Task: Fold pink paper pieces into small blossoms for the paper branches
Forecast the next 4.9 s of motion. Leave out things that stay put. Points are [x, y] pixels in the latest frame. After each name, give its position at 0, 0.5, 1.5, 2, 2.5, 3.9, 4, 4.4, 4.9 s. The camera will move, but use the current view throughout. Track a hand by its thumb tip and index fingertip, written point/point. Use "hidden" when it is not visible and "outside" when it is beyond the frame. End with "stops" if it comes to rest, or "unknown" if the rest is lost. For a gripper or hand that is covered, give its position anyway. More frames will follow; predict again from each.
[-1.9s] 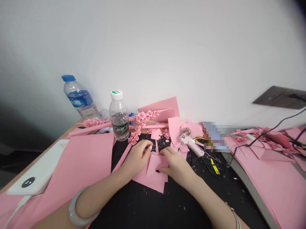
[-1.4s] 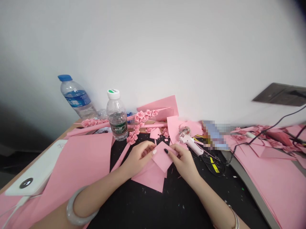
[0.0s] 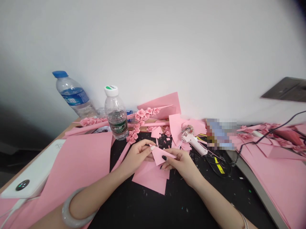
small pink paper square: [161, 155] [160, 156] [164, 161] [164, 163] [163, 168] [166, 154] [166, 155] [166, 153] [164, 152]
left hand: [154, 147]/[155, 146] [154, 146]/[155, 148] [157, 157]/[157, 158] [156, 158]/[158, 164] [158, 162]/[151, 173] [157, 152]/[161, 147] [159, 159]/[161, 147] [159, 159]/[161, 150] [158, 152]/[159, 157]
right hand: [164, 158]/[160, 153] [163, 159]/[160, 157] [167, 158]/[166, 161] [168, 159]/[167, 163] [166, 163]/[163, 166] [170, 150]/[176, 160] [170, 150]/[176, 160] [168, 158]/[166, 154] [168, 154]/[165, 151]

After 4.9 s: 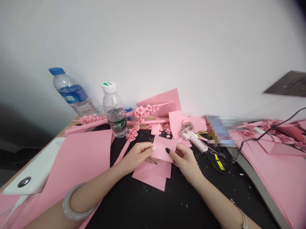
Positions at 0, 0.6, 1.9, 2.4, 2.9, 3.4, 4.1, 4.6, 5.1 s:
small pink paper square: [164, 149] [161, 148] [159, 148] [163, 158] [163, 160] [162, 158] [160, 151] [163, 162] [165, 171]
left hand: [158, 149]/[159, 154] [159, 149]/[163, 151] [160, 151]/[165, 146] unknown
right hand: [168, 151]/[165, 148] [173, 154]/[163, 141] [172, 161]/[156, 146] [168, 154]/[173, 161] [164, 157]/[172, 165] [165, 154]/[174, 163] [167, 151]/[174, 163] [164, 162]/[169, 161] [166, 161]/[168, 164]

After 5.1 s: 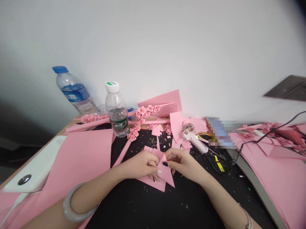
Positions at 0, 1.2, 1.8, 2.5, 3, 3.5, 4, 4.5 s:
small pink paper square: [166, 171] [166, 166] [164, 154] [164, 157] [162, 157] stops
left hand: [162, 172]/[152, 169] [162, 162]/[163, 162] [162, 156]/[166, 156] [162, 156]/[162, 156] [161, 158]/[163, 151] [159, 153]/[158, 149] [159, 153]/[160, 151] [159, 154]/[162, 148]
right hand: [166, 162]/[168, 164] [169, 150]/[171, 157] [176, 144]/[172, 150] [174, 152]/[170, 148] [165, 156]/[162, 147] [167, 154]/[161, 150] [168, 153]/[161, 147] [166, 154]/[161, 147]

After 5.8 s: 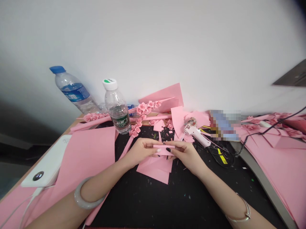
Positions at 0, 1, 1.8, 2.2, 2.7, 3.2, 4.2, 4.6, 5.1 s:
small pink paper square: [164, 150] [163, 150] [163, 150] [163, 152] [161, 157] [164, 154] [162, 155] [166, 148] [166, 150]
left hand: [161, 150]/[163, 143] [160, 150]/[163, 143] [160, 151]/[163, 143] [160, 153]/[164, 151] [161, 157]/[161, 163] [162, 154]/[163, 155] [162, 151]/[152, 157] [159, 147]/[155, 149] [164, 158]/[164, 144]
right hand: [169, 150]/[164, 143] [169, 149]/[164, 143] [169, 150]/[165, 144] [169, 152]/[164, 147] [167, 155]/[168, 161] [172, 148]/[174, 155] [169, 150]/[168, 154] [174, 143]/[171, 144] [172, 149]/[166, 145]

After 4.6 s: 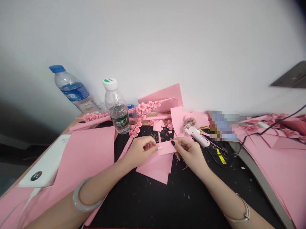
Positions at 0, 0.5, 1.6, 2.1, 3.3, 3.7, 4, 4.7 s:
left hand: [159, 147]/[154, 149] [163, 158]/[164, 144] [165, 158]/[161, 148] [163, 161]/[164, 152] [160, 149]/[164, 144] [160, 147]/[163, 147] [161, 149]/[162, 144] [161, 149]/[163, 144]
right hand: [173, 143]/[171, 144] [172, 149]/[166, 145] [168, 152]/[166, 150] [164, 157]/[163, 148] [171, 148]/[164, 145] [170, 148]/[165, 143] [167, 151]/[164, 144] [167, 149]/[164, 145]

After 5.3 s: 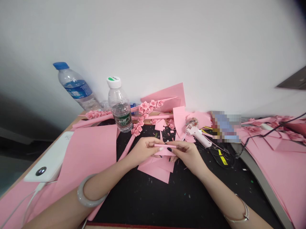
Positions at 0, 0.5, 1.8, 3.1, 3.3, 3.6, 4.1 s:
small pink paper square: [165, 150] [165, 150] [162, 159] [165, 153] [164, 153] [166, 151] [167, 150]
left hand: [163, 149]/[166, 144] [163, 150]/[166, 144] [160, 161]/[160, 165] [164, 149]/[160, 155] [164, 148]/[155, 154] [161, 145]/[156, 152] [168, 161]/[169, 144]
right hand: [171, 149]/[166, 144] [171, 149]/[166, 144] [167, 157]/[170, 163] [172, 151]/[171, 158] [172, 150]/[171, 156] [174, 147]/[173, 152] [173, 146]/[170, 144]

